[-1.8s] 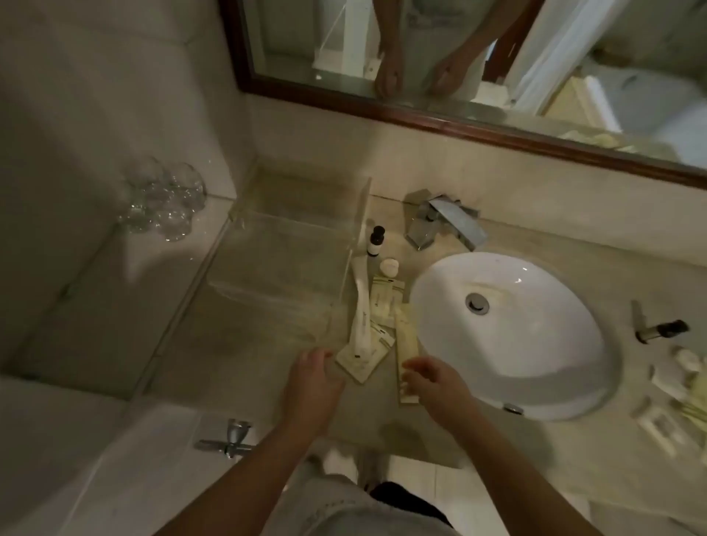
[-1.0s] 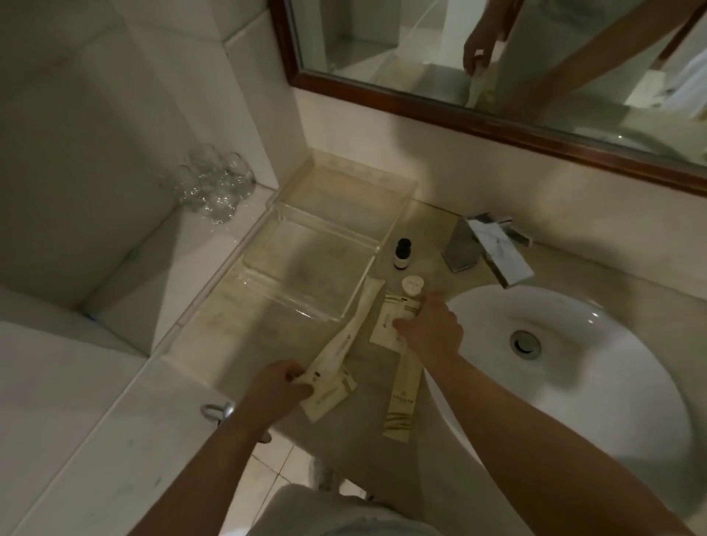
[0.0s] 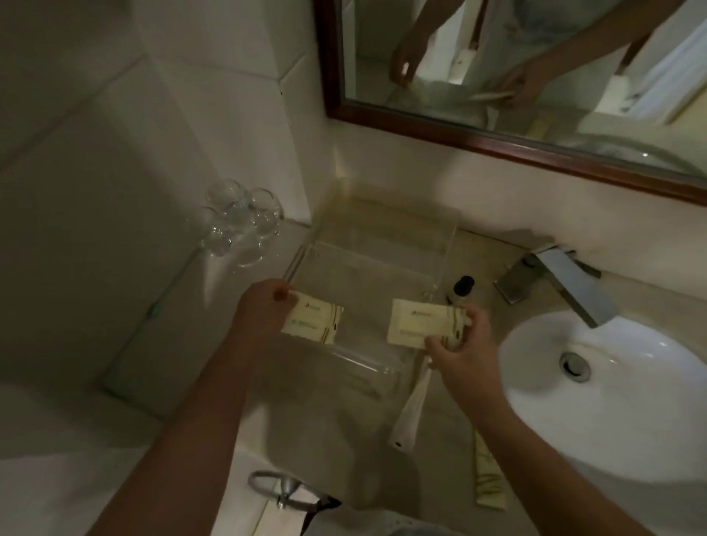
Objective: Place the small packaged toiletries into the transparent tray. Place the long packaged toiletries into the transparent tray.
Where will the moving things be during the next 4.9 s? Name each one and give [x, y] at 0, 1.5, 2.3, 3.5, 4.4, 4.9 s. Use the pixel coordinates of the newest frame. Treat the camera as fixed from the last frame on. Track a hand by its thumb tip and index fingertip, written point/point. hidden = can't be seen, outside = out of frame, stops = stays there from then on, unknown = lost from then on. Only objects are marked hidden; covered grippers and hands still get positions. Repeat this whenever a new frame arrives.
small yellow sachet: [425, 325] [363, 327] [371, 332] stops
long white packet: [413, 407] [413, 407] [413, 407] [384, 405] [293, 336] [348, 310]
long yellow packet: [487, 464] [487, 464] [487, 464] [464, 366] [343, 289] [352, 290]
left hand: [292, 296]/[295, 293] [334, 339]/[340, 328] [384, 367]/[384, 376] [369, 422]/[368, 417] [323, 350]/[318, 336] [350, 303]/[348, 298]
right hand: [430, 338]/[451, 310] [361, 337]/[367, 308] [480, 372]/[500, 359] [456, 354]/[448, 343] [359, 287]/[350, 279] [391, 336]/[385, 336]

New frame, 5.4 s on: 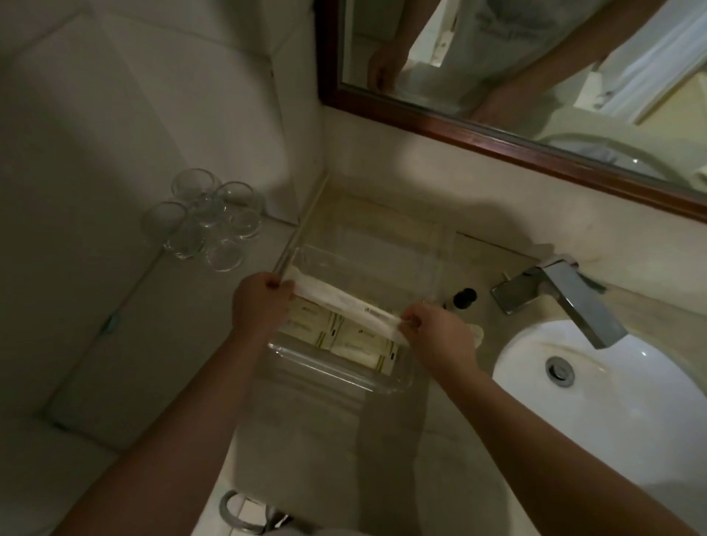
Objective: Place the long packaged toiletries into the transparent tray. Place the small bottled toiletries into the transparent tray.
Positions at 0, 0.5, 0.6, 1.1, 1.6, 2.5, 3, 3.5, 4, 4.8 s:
small black-capped bottle: [461, 301] [461, 301] [461, 301] [461, 301] [463, 299] [333, 317] [329, 316] [311, 311] [302, 304] [302, 301]
small round white soap: [475, 335] [475, 335] [475, 335] [475, 335] [470, 340] [408, 345] [410, 360] [357, 345] [319, 336] [281, 325]
left hand: [291, 282]/[291, 292] [293, 282]/[286, 287] [292, 283]/[283, 288] [373, 304]/[369, 293] [471, 309]/[474, 287] [326, 324]/[334, 308] [318, 323]/[333, 309] [297, 314]/[313, 298] [277, 305]/[288, 288] [252, 369]/[255, 351]
right hand: [403, 319]/[402, 315] [407, 311]/[407, 315] [408, 312]/[407, 315] [467, 348]/[479, 338] [466, 347]/[473, 325] [412, 343]/[402, 335] [409, 358]/[409, 346] [349, 351]/[348, 333] [311, 344]/[309, 320] [287, 337]/[286, 304]

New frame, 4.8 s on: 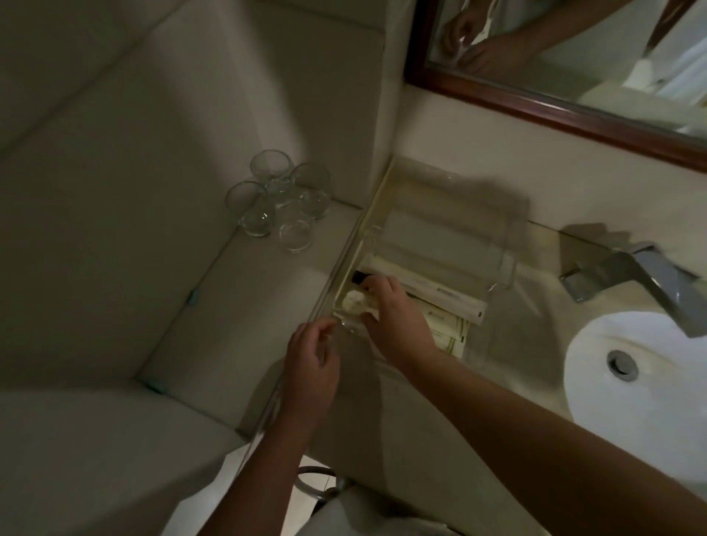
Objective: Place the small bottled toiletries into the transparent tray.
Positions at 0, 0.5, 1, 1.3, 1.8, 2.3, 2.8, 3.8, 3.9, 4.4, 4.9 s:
small black-capped bottle: hidden outside outside outside outside outside outside [465, 371] [454, 342] [427, 303] [426, 301]
small round white soap: hidden outside outside outside outside outside outside [561, 408] [554, 381] [493, 327] [464, 322]
left hand: [333, 342]/[337, 324] [488, 413]/[507, 401] outside outside outside outside outside [466, 380]/[464, 363] [454, 349]/[454, 335] [424, 310]/[430, 293] [423, 309]/[431, 289]
right hand: [365, 313]/[363, 281] [560, 441]/[569, 407] outside outside outside outside outside [521, 388]/[520, 378] [512, 376]/[508, 353] [464, 334]/[470, 310] [439, 331]/[444, 312]

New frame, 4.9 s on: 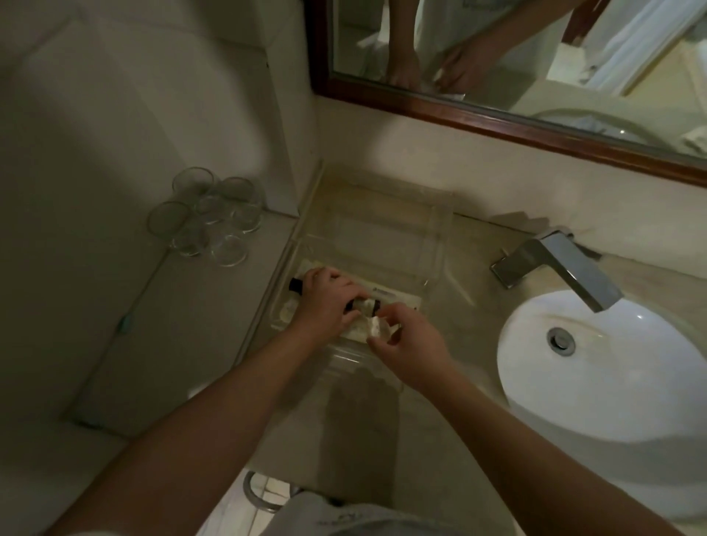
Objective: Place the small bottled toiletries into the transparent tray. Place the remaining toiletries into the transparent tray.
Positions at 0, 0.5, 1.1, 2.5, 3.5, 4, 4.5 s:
small round white soap: [379, 328] [326, 323] [317, 321] hidden [315, 319] stops
long yellow packet: hidden hidden hidden outside outside outside [400, 408]
long white packet: hidden hidden hidden outside outside [582, 461] [465, 383]
left hand: [360, 314]/[367, 293] [280, 329]/[292, 311] [293, 337]/[306, 318] outside outside outside [421, 418]/[416, 415]
right hand: [370, 336]/[375, 316] [316, 330]/[328, 308] [328, 330]/[342, 309] outside outside [591, 527]/[583, 518] [470, 415]/[464, 410]

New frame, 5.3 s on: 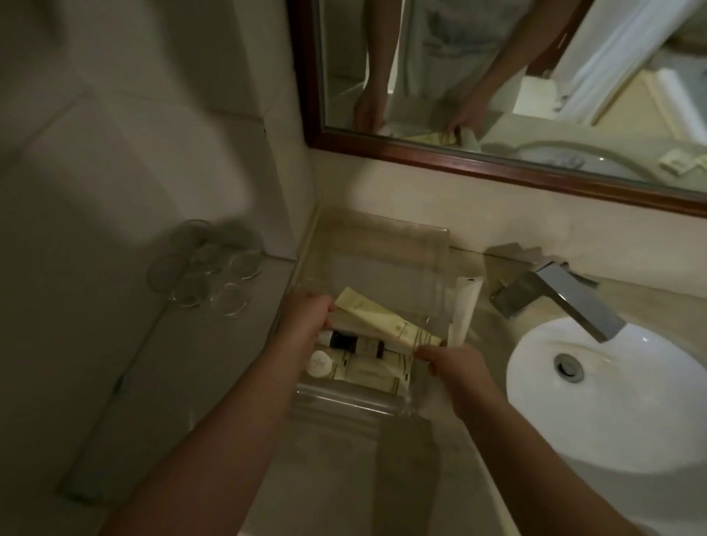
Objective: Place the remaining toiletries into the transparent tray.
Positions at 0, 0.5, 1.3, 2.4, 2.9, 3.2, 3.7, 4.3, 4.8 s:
long yellow packet: [389, 320] [383, 321] [356, 304] hidden [365, 315] [365, 315] [365, 315] [365, 315] hidden
long white packet: [461, 326] [457, 320] [413, 308] [361, 313] stops
left hand: [328, 304]/[333, 306] [332, 303]/[336, 303] [372, 342]/[364, 315] [342, 351]/[326, 321] [351, 340]/[334, 307] [336, 336]/[323, 307] [307, 327]/[310, 311] [304, 296]/[310, 285] [306, 296]/[308, 294]
right hand: [415, 351]/[425, 352] [414, 347]/[427, 347] [402, 316]/[416, 322] [390, 326]/[391, 308] [418, 326]/[417, 318] [423, 329]/[421, 317] [412, 314]/[407, 315] [427, 318]/[419, 319] [419, 315]/[427, 308]

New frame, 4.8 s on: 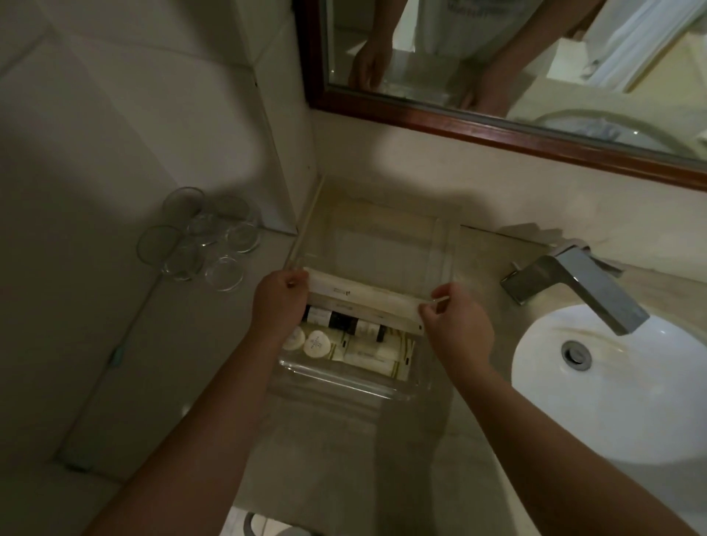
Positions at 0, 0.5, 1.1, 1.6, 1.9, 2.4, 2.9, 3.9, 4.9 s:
left hand: [305, 275]/[307, 272] [323, 313]/[327, 298] [336, 325]/[335, 309] [334, 323]/[333, 310] [338, 320]/[336, 303] [602, 451]/[579, 415] outside outside outside
right hand: [424, 300]/[433, 292] [411, 334]/[422, 324] [398, 316]/[412, 309] [401, 317]/[413, 316] [405, 323]/[414, 315] [685, 491]/[697, 474] outside outside outside

